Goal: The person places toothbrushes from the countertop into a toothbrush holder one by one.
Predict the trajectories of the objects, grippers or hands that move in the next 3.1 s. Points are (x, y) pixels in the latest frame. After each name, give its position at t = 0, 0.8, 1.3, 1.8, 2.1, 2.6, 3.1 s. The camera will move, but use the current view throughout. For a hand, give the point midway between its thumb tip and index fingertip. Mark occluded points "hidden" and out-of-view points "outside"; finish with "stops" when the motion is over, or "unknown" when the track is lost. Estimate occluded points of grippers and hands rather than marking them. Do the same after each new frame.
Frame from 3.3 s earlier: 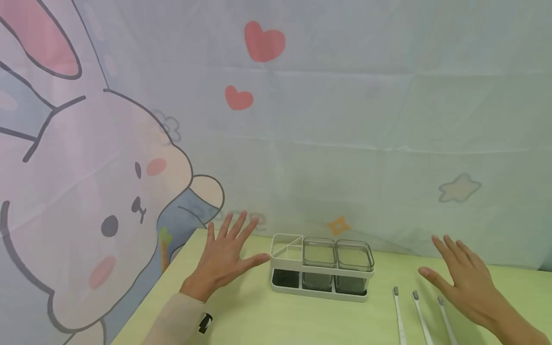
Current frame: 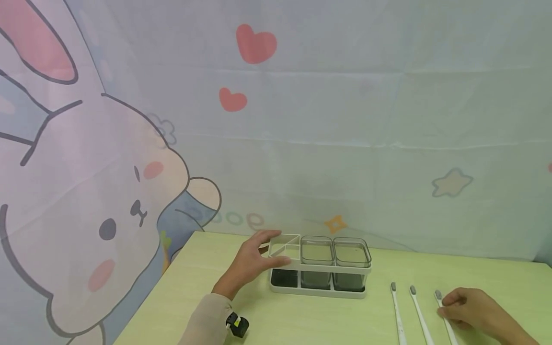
white toothbrush with gray bristles: hidden (456, 317) (459, 309) (449, 288) (437, 274) (419, 257) (390, 238)

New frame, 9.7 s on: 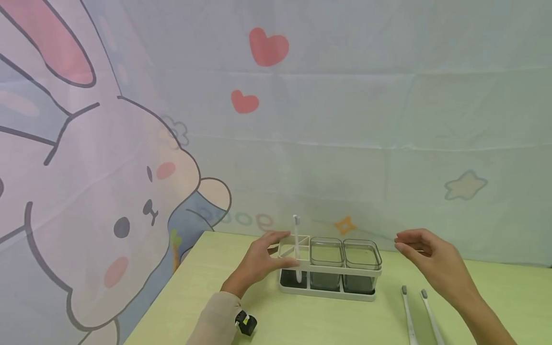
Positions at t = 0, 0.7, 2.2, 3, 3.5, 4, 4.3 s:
white toothbrush with gray bristles: (433, 323) (433, 323) (435, 324) (443, 324) (449, 313) (447, 305) (444, 298)
right hand: (386, 237) (405, 247) (419, 297) (417, 297) (420, 277) (422, 268) (423, 262)

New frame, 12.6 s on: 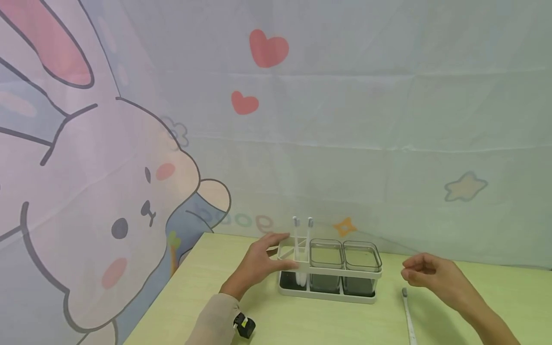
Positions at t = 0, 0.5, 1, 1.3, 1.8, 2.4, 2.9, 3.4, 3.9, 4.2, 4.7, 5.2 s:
white toothbrush with gray bristles: (410, 321) (410, 321) (410, 321) (410, 321) (413, 323) (420, 324) (431, 316) (433, 304) (426, 291) (420, 281) (400, 260) (365, 245)
right hand: (393, 264) (396, 275) (402, 286) (398, 292) (398, 296) (398, 296) (402, 282) (408, 260) (409, 254) (406, 248) (391, 232) (365, 220)

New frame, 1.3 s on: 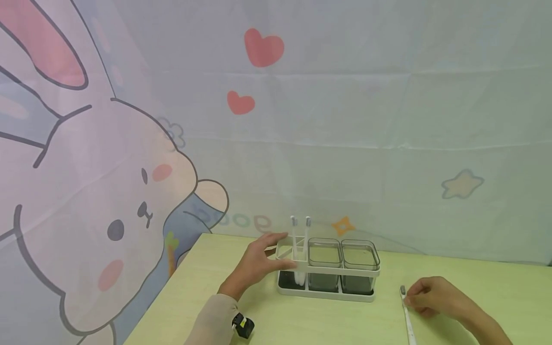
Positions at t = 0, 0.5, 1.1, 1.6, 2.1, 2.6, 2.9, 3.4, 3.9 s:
white toothbrush with gray bristles: (409, 319) (412, 321) (419, 322) (430, 313) (431, 301) (425, 288) (418, 279) (398, 258) (362, 244)
right hand: (396, 290) (397, 294) (397, 294) (401, 280) (406, 258) (408, 252) (404, 246) (389, 230) (362, 219)

